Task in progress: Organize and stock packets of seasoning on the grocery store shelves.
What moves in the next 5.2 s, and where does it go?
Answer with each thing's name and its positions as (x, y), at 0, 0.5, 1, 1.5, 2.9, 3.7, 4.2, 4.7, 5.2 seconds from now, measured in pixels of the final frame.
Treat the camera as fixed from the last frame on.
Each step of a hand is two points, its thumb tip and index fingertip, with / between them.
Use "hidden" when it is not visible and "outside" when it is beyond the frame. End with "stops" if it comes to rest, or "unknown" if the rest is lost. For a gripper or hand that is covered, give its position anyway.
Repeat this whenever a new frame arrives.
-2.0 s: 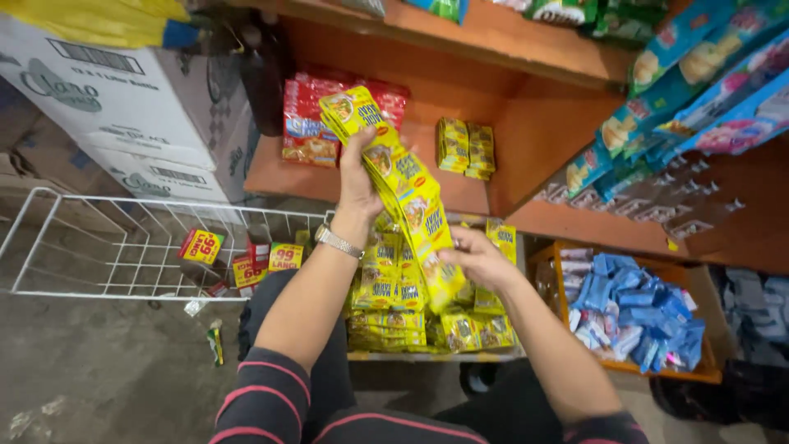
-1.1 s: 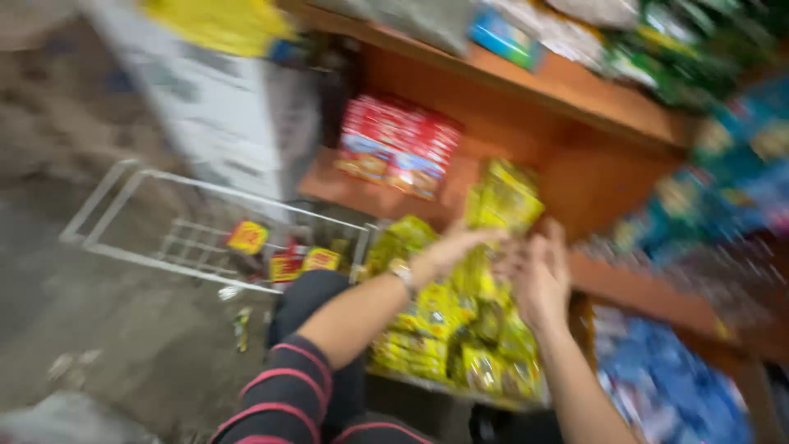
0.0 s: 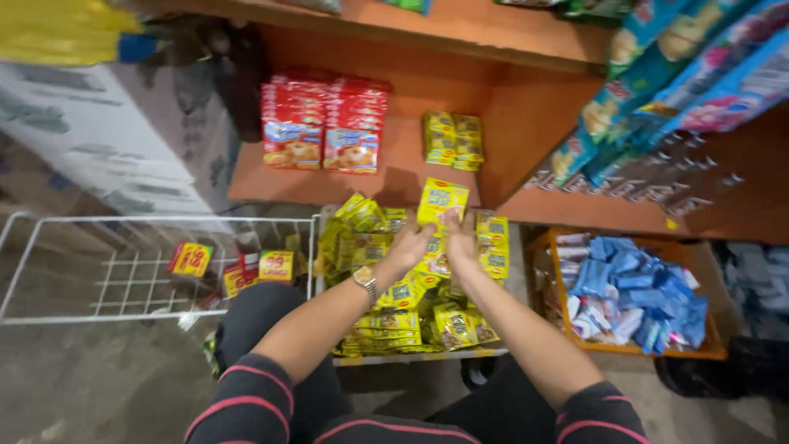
yellow Magic Sarap sachet strip: (439, 222) (442, 217) (415, 146) (406, 120) (406, 152) stops
yellow Magic Sarap sachet strip: (492, 247) (492, 247) (492, 247) (492, 247) (492, 247) (489, 261) (497, 201) (484, 202) (460, 163)
left hand: (433, 224)/(421, 212) (430, 219)/(428, 210) (407, 155)/(380, 138) (397, 127)/(382, 115) (419, 156)/(420, 141) (399, 171)/(365, 139) (452, 224)/(441, 194) (437, 215)/(444, 209) (422, 137)/(435, 114)
right hand: (451, 210)/(469, 205) (466, 220)/(469, 210) (572, 286)/(560, 252) (590, 298)/(572, 268) (562, 212)/(560, 210) (481, 251)/(520, 230) (523, 210)/(521, 175) (509, 225)/(557, 171) (491, 228)/(511, 173)

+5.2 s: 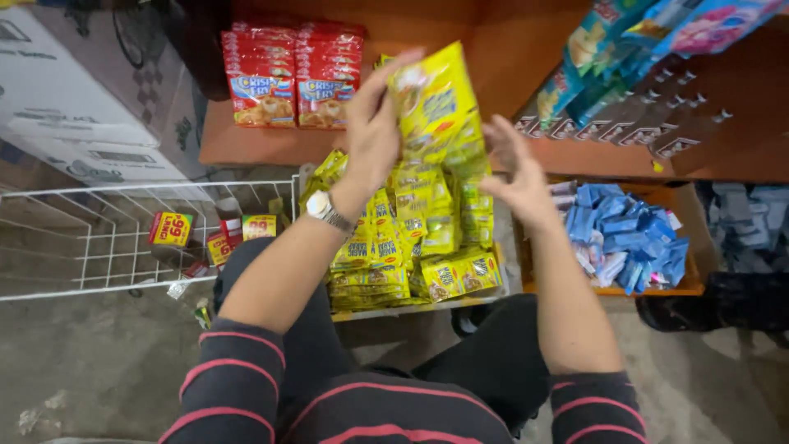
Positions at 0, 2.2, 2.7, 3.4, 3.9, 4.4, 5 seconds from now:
yellow Magic Sarap sachet strip: (438, 111) (447, 85) (389, 128) (430, 207) (509, 127) (472, 151) (429, 172)
right hand: (478, 186)/(498, 125) (445, 157)/(450, 118) (420, 203)/(410, 172) (498, 143)/(430, 153) (509, 151)/(509, 120) (502, 160)/(486, 145) (464, 172)/(475, 148)

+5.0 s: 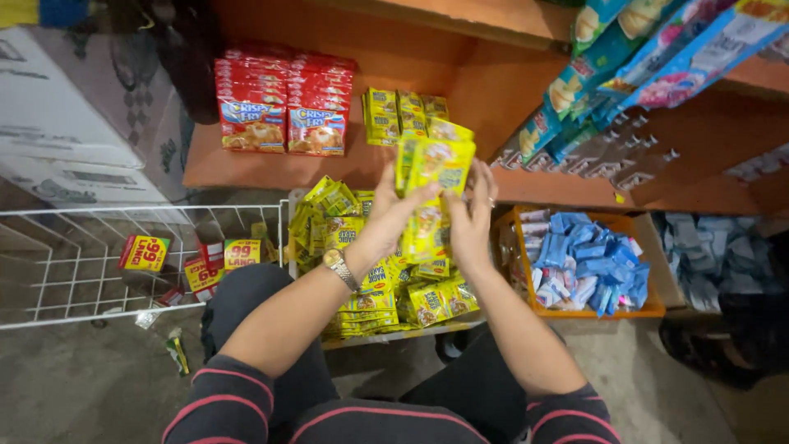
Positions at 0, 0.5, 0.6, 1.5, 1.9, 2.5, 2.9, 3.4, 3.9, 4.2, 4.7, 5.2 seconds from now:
yellow Magic Sarap sachet strip: (432, 191) (408, 200) (406, 199) (423, 203) (426, 213) (424, 195) (409, 186) (414, 183) (421, 163) (399, 115) (367, 93) (362, 88)
left hand: (435, 186)/(423, 157) (412, 190)/(389, 179) (407, 188)/(386, 175) (399, 177)/(388, 168) (386, 174)/(378, 176) (381, 160)/(369, 154) (375, 148)/(360, 140) (381, 186)/(366, 144) (405, 277)/(405, 222) (390, 281)/(406, 243) (399, 284)/(408, 256) (398, 275)/(408, 251)
right hand: (455, 191)/(464, 168) (422, 197)/(420, 190) (421, 201)/(424, 183) (411, 216)/(434, 185) (411, 223)/(436, 189) (407, 219)/(436, 178) (392, 231)/(425, 183) (400, 217)/(430, 178) (430, 171)/(447, 142) (408, 122)/(429, 105) (370, 109)/(391, 88) (364, 97)/(379, 76)

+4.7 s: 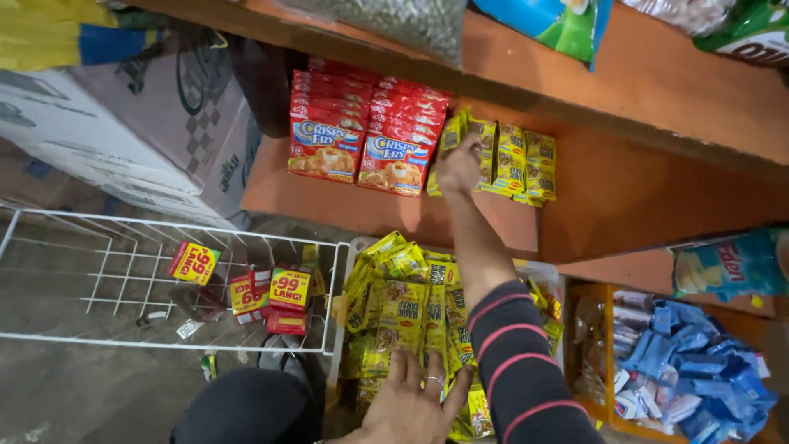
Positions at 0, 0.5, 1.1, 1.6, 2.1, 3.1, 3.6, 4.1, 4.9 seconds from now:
yellow Magic Sarap sachet strip: (449, 146) (443, 135) (437, 138) (439, 176) stops
yellow Magic Sarap sachet strip: (502, 352) (502, 352) (502, 352) (502, 352) (502, 352) (519, 331) (508, 311) (509, 316) (544, 331)
left hand: (445, 409)/(462, 369) (445, 391)/(462, 362) (446, 397)/(463, 361) (402, 332)/(404, 259) (402, 224)/(397, 198) (408, 229)/(373, 187) (428, 260)/(394, 209) (439, 264)/(409, 214) (478, 270)/(479, 257)
right hand: (447, 153)/(477, 132) (442, 135)/(466, 114) (429, 171)/(454, 145) (475, 200)/(498, 163) (484, 296)/(498, 267) (535, 323)/(523, 316) (500, 301)/(518, 295) (518, 295)/(517, 291) (613, 341)/(568, 278)

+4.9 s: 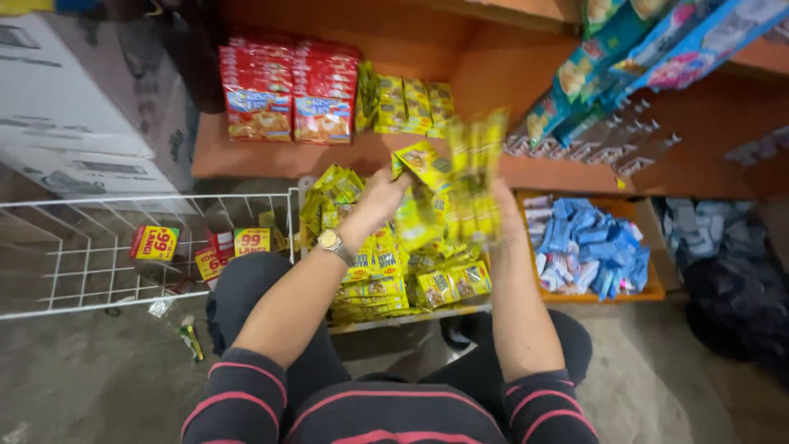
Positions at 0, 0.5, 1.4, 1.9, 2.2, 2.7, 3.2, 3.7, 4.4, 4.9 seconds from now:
yellow Magic Sarap sachet strip: (459, 179) (398, 167) (401, 151) (428, 150) (444, 144) (425, 147) (406, 146) (405, 149) (410, 157) (401, 170)
left hand: (413, 169)/(414, 164) (353, 139)/(407, 142) (402, 155)/(392, 129) (387, 140)/(386, 121) (373, 136)/(371, 123) (412, 154)/(408, 129) (420, 157)/(417, 141) (422, 156)/(420, 139) (417, 159)/(417, 147) (411, 151)/(421, 151)
right hand: (505, 177)/(473, 151) (400, 168)/(406, 142) (405, 177)/(416, 142) (448, 169)/(427, 150) (444, 164)/(460, 133) (438, 168)/(451, 134) (423, 172)/(444, 134) (419, 171)/(445, 134) (469, 157)/(462, 134) (449, 160)/(437, 146)

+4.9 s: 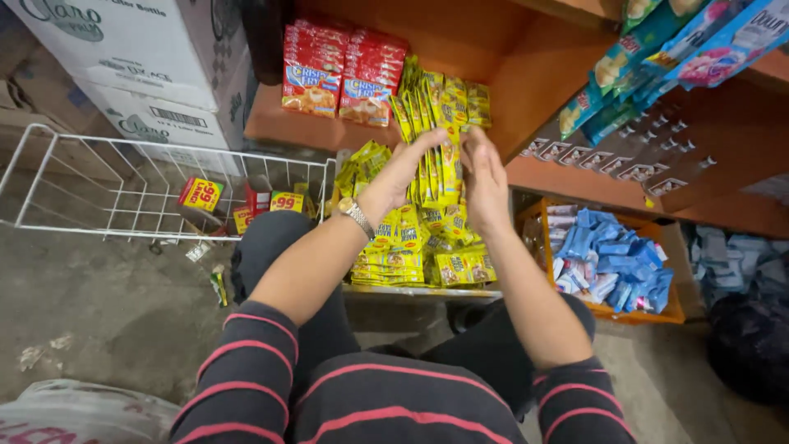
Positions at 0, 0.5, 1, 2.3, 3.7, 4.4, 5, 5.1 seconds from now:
yellow Magic Sarap sachet strip: (432, 146) (434, 141) (413, 143) (486, 74) (599, 96) stops
left hand: (442, 132)/(452, 134) (444, 149)/(438, 155) (431, 157)/(423, 173) (449, 76)/(444, 77) (438, 140)/(444, 150) (400, 173)/(397, 110) (398, 177)/(393, 123) (393, 181)/(388, 131)
right hand: (479, 145)/(468, 131) (447, 173)/(443, 163) (431, 176)/(435, 161) (468, 311)/(447, 287) (490, 185)/(504, 143) (465, 293)/(448, 258) (462, 288)/(464, 273) (462, 272)/(460, 259)

